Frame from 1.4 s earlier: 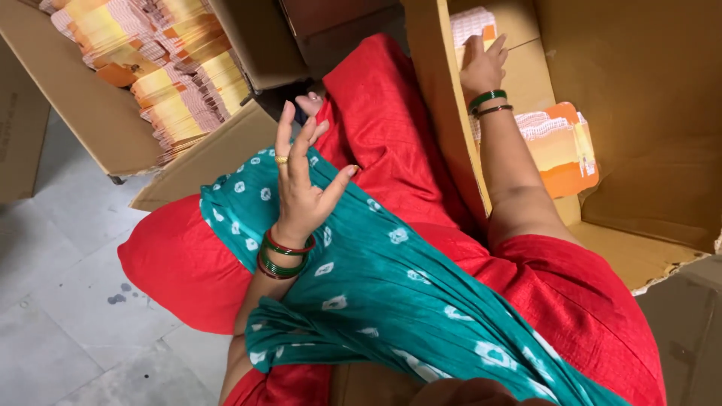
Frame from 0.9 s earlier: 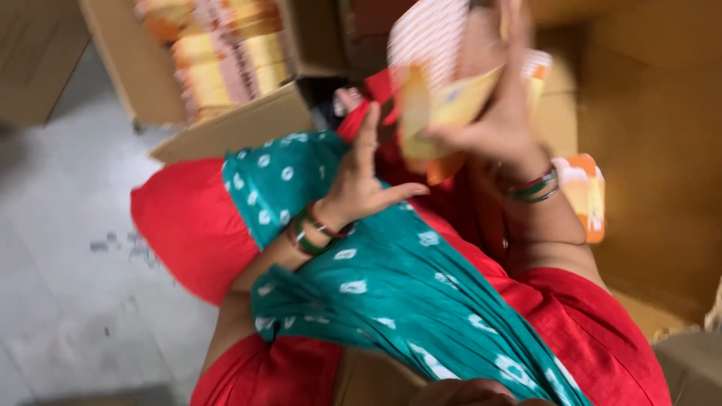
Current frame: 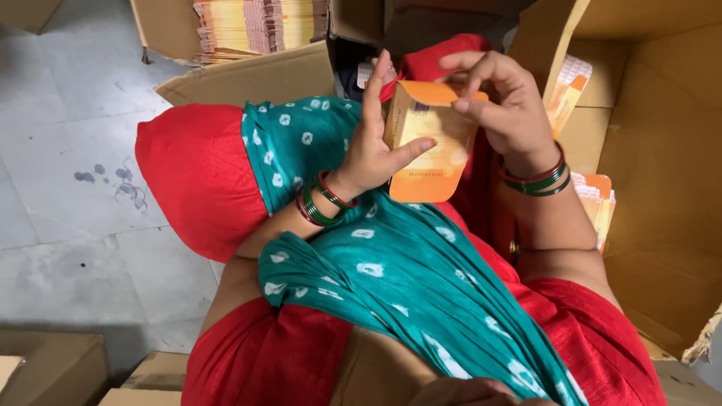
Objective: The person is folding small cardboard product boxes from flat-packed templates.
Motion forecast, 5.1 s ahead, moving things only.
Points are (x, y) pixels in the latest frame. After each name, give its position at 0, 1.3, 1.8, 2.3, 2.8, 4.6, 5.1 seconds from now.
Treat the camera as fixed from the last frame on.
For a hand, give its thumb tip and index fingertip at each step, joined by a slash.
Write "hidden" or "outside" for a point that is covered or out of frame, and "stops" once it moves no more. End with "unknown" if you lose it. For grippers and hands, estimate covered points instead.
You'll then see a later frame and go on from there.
orange and yellow product box: (566, 95) (566, 95) (626, 80) (428, 125) (431, 140) hidden hidden
left hand: (430, 145)/(383, 58) (433, 139)/(407, 64) (437, 148)/(439, 94) (427, 147)/(392, 66) (421, 127)/(380, 66) (386, 153)/(375, 109) (387, 147)/(374, 109)
right hand: (462, 105)/(469, 91) (617, 52)/(627, 53) (640, 52)/(687, 41) (436, 128)/(454, 61) (465, 86)/(474, 76) (559, 208)/(582, 204) (504, 209)/(552, 203)

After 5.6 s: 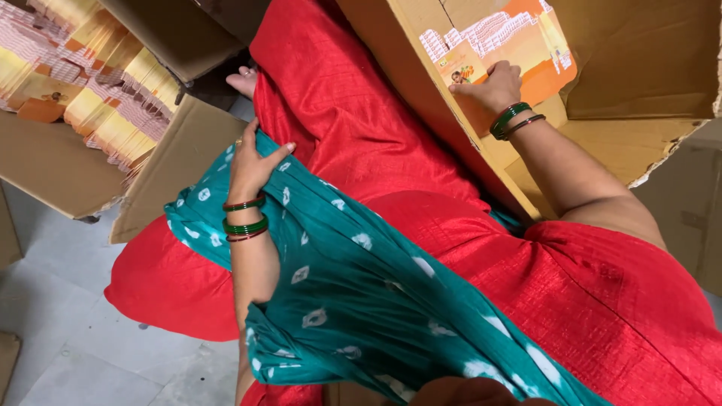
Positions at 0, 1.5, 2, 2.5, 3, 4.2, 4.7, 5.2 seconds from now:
stack of flat box templates: (467, 77) outside outside outside outside stops
orange and yellow product box: hidden hidden hidden hidden outside (261, 151) (263, 171) (260, 166)
left hand: (292, 146)/(254, 118) (287, 151)/(251, 123) (283, 150)/(248, 123) (285, 152)/(249, 124) (282, 151)/(248, 123) (266, 154)/(201, 125) (267, 162)/(165, 125) (260, 162)/(167, 125)
right hand: (454, 89)/(493, 73) outside outside outside outside (249, 93)/(224, 80) (251, 122)/(225, 95) (246, 97)/(229, 95)

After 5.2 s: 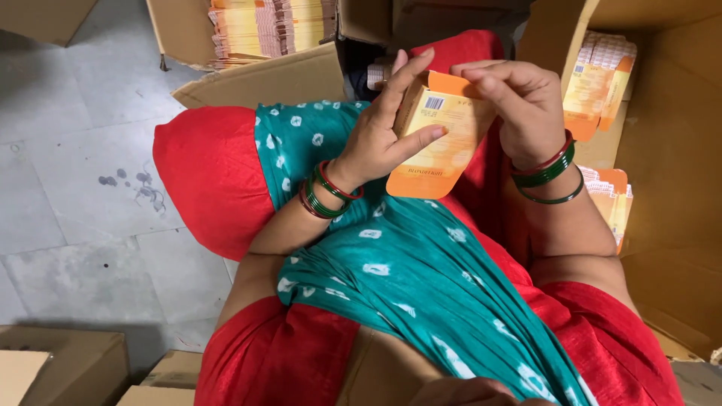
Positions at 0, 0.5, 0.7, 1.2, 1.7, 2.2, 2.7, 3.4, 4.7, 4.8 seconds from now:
orange and yellow product box: (440, 135) (531, 85) hidden hidden hidden hidden hidden hidden hidden hidden
orange and yellow product box: hidden hidden hidden (589, 94) (622, 77) (477, 109) (459, 66) (434, 115) hidden hidden
left hand: (439, 133)/(422, 59) (450, 176)/(418, 101) (450, 149)/(400, 82) (447, 130)/(438, 72) (453, 139)/(451, 88) (471, 184)/(451, 61) (427, 111)/(392, 40) (431, 120)/(381, 41) (428, 117)/(367, 51) (434, 118)/(390, 51)
right hand: (479, 85)/(472, 75) (479, 121)/(496, 95) (544, 73)/(581, 34) (551, 103)/(594, 83) (656, 43)/(668, 43) (472, 146)/(515, 110) (455, 81)/outside (468, 86)/(479, 68) unknown

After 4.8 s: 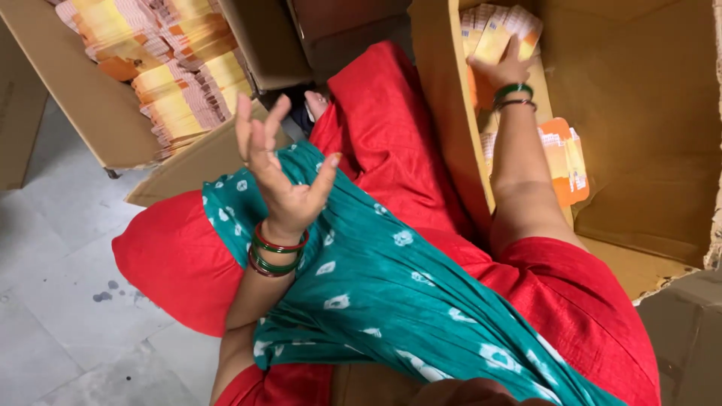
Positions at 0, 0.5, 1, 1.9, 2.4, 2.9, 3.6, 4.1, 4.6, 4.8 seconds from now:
orange and yellow product box: (503, 45) (500, 48) (341, 115) (349, 158) (338, 155) hidden hidden hidden hidden hidden
orange and yellow product box: hidden hidden hidden hidden hidden hidden (500, 18) (328, 152) (343, 165) (350, 156)
left hand: (334, 153)/(246, 124) (347, 154)/(286, 115) (366, 181)/(285, 121) (353, 165)/(286, 106) (344, 161)/(312, 136) (338, 157)/(244, 124) (360, 165)/(326, 125) (339, 164)/(285, 120) (349, 166)/(267, 108) (357, 174)/(291, 110)
right hand: (472, 59)/(521, 23) (475, 56)/(518, 35) (351, 126)/(388, 16) (353, 120)/(345, 95) (362, 146)/(344, 122) (488, 14)/outside (491, 19)/outside (344, 131)/(335, 101) (360, 134)/(353, 109) (362, 117)/(352, 96)

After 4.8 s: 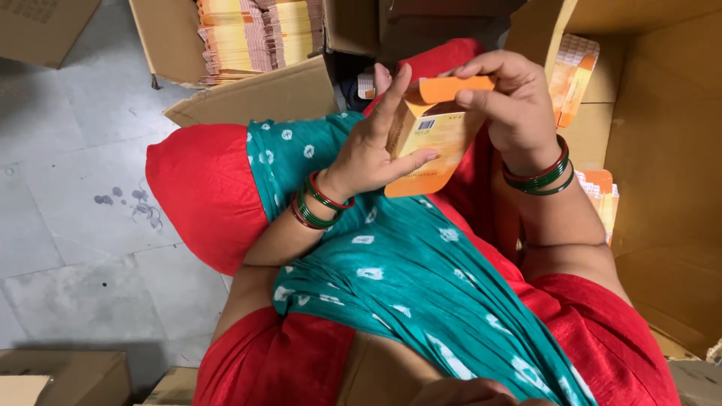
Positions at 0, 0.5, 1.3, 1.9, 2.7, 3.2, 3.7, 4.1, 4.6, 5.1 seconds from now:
orange and yellow product box: hidden hidden (559, 79) (429, 96) (426, 145) (422, 136) hidden hidden hidden hidden
orange and yellow product box: hidden hidden hidden hidden hidden hidden hidden (571, 81) (622, 58) (430, 130)
left hand: (431, 156)/(401, 71) (422, 140)/(409, 101) (433, 134)/(410, 71) (436, 153)/(394, 75) (428, 136)/(384, 63) (419, 131)/(403, 104) (431, 139)/(385, 74) (432, 133)/(420, 88) (435, 143)/(425, 94) (431, 141)/(407, 97)
right hand: (462, 101)/(464, 77) (454, 126)/(449, 102) (528, 87)/(563, 65) (415, 135)/(492, 20) (447, 109)/(454, 83) (444, 127)/(436, 102) (630, 30)/(650, 33) (528, 84)/(570, 79) (651, 34)/outside (460, 101)/(465, 77)

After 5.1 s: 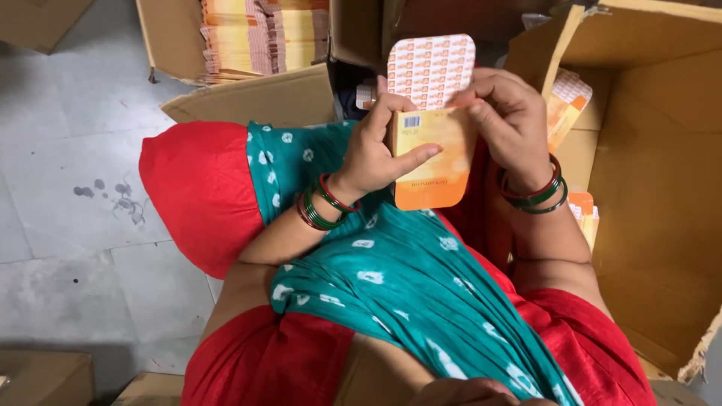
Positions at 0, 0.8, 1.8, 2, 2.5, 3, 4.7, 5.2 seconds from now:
orange and yellow product box: hidden hidden hidden (564, 104) (568, 95) (434, 131) hidden hidden
left hand: (432, 148)/(411, 104) (435, 150)/(409, 74) (431, 134)/(400, 74) (438, 142)/(425, 90) (459, 183)/(451, 105) (434, 151)/(412, 85) (440, 151)/(409, 69) (444, 161)/(443, 97)

